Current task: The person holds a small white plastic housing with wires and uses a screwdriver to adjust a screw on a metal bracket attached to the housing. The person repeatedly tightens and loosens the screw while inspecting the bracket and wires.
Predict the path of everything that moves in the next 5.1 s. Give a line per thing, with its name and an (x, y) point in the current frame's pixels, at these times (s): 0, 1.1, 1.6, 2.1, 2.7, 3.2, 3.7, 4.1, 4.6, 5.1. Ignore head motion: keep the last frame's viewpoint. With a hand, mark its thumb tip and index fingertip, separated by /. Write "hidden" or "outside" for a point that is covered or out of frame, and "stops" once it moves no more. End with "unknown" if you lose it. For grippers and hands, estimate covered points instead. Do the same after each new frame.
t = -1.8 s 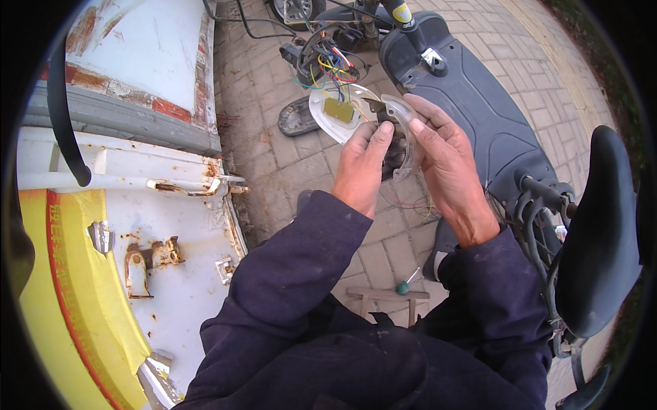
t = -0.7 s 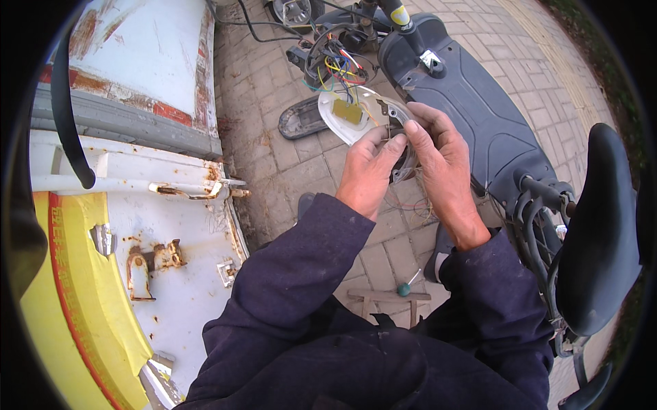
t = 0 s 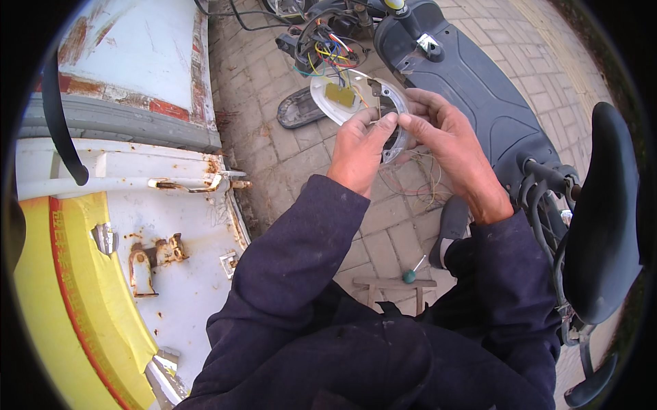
curved headlight reflector with clear lens and LED strip: (391, 125) (374, 123) (387, 121) (388, 121) (389, 121) (390, 123) (392, 121) (390, 116) (389, 117) (397, 116)
left hand: (392, 115)/(399, 113) (357, 96)/(373, 94) (375, 103)/(385, 99) (381, 107)/(389, 104) (377, 107)/(389, 108) (382, 108)/(396, 112) (381, 106)/(398, 108) (376, 104)/(391, 97) (377, 104)/(389, 98) (387, 115)/(387, 103)
right hand: (402, 113)/(400, 102) (408, 154)/(388, 128) (390, 139)/(412, 125) (396, 133)/(408, 115) (396, 131)/(407, 116) (399, 132)/(407, 113) (401, 132)/(402, 101) (402, 126)/(403, 93) (400, 136)/(399, 96) (401, 133)/(395, 101)

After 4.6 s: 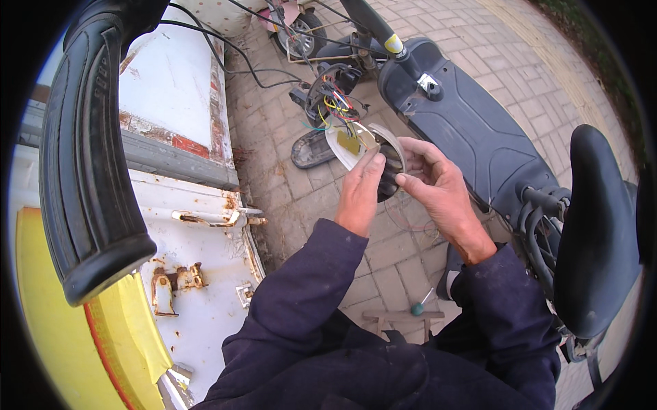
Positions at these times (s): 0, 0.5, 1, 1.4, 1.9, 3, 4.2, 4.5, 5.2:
curved headlight reflector with clear lens and LED strip: (389, 164) (397, 162) (401, 162) (409, 155) (393, 155) (387, 153) (391, 167) (396, 165) (392, 174)
white plastic housing with circuit board and wires: (349, 142) (352, 139) (346, 146) (360, 137) (353, 136) (361, 134) stops
left hand: (378, 153)/(390, 145) (387, 163)/(388, 150) (393, 166)/(391, 153) (392, 168)/(376, 150) (382, 161)/(372, 141) (375, 161)/(372, 137) (371, 178)/(377, 145) (374, 177)/(375, 143) (370, 183)/(375, 152)
right hand: (399, 181)/(398, 144) (400, 178)/(394, 148) (400, 162)/(395, 152) (420, 144)/(416, 139) (406, 158)/(407, 140) (405, 162)/(403, 139) (409, 170)/(408, 157) (402, 170)/(395, 154) (399, 176)/(398, 164)

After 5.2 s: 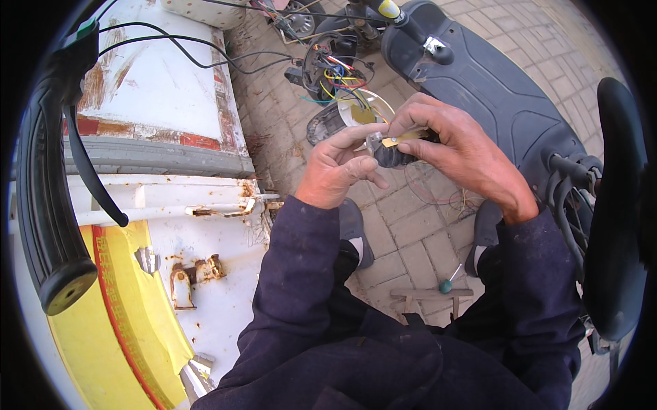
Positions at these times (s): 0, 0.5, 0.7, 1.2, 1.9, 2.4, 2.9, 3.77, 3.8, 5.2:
curved headlight reflector with clear lens and LED strip: (398, 146) (399, 136) (395, 135) (381, 127) (371, 129) (362, 129) (351, 135) (361, 127) (355, 128) hidden
left hand: (374, 159)/(379, 124) (385, 145)/(380, 119) (379, 138)/(372, 118) (366, 134)/(351, 112) (376, 134)/(356, 109) (358, 127)/(363, 115) (339, 124)/(353, 115) (344, 115)/(354, 110) (338, 116)/(349, 111) (298, 165)/(309, 155)
right hand: (405, 148)/(402, 134) (405, 138)/(403, 124) (406, 127)/(405, 99) (411, 124)/(412, 112) (408, 135)/(418, 126) (399, 146)/(403, 105) (384, 157)/(389, 128) (402, 107)/(404, 119) (408, 103)/(409, 115) (433, 242)/(434, 238)

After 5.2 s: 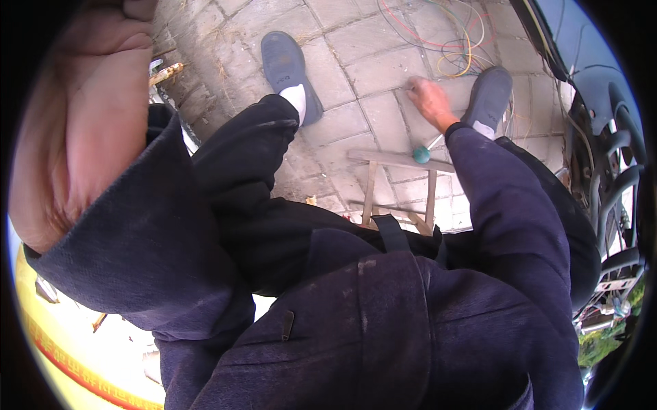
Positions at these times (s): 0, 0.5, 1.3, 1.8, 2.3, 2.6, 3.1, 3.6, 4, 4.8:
right hand: (409, 94)/(410, 89) (368, 100)/(363, 97) (359, 89)/(360, 81) outside unknown

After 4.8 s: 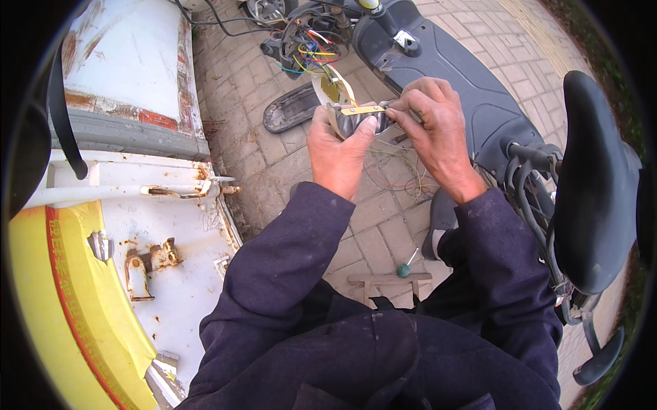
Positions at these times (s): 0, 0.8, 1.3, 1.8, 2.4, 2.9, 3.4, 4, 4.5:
curved headlight reflector with clear lens and LED strip: (360, 118) (347, 121) (329, 118) (316, 122) (323, 127) (326, 128) (347, 147) stops
white plastic housing with circuit board and wires: (332, 87) (332, 87) (332, 87) (332, 87) (332, 87) (306, 99) (328, 110) (332, 103) (327, 105)
screwdriver with round green handle: (404, 269) (404, 269) (404, 269) (404, 269) (416, 259) (403, 199) (404, 182) (397, 156) (391, 160)
left hand: (375, 118)/(356, 108) (360, 119)/(354, 110) (332, 113)/(335, 108) (317, 102)/(323, 101) (326, 115)/(330, 113) (332, 122)/(333, 109) (363, 146)/(353, 132) (362, 143)/(356, 127) (368, 151)/(347, 135)
right hand: (393, 113)/(402, 110) (383, 115)/(397, 108) (419, 118)/(424, 115) (404, 252)/(406, 247) (402, 278)/(401, 270) (398, 190)/(399, 189) (387, 159)/(394, 149) (392, 148)/(395, 141) (388, 153)/(394, 148)

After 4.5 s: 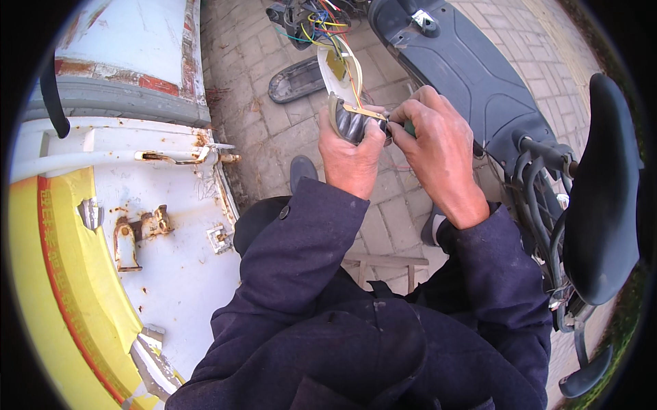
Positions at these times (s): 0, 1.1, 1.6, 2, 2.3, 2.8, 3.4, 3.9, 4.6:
curved headlight reflector with clear lens and LED strip: (356, 121) hidden hidden hidden hidden (355, 112) (348, 106) (343, 100) (337, 96)
white plastic housing with circuit board and wires: (339, 68) hidden hidden hidden hidden (342, 75) (323, 69) (318, 68) (316, 67)
screwdriver with round green handle: (410, 126) hidden hidden hidden hidden (448, 121) (377, 164) (335, 175) (315, 201)
left hand: (378, 123)/(357, 105) (382, 105)/(377, 84) (377, 104)/(377, 85) (377, 106)/(374, 85) (359, 102)/(355, 83) (363, 109)/(365, 95) (348, 100)/(359, 95) (334, 93)/(347, 87) (326, 88)/(343, 82)
right hand: (399, 128)/(406, 123) (400, 110)/(404, 108) (400, 112)/(403, 107) unknown

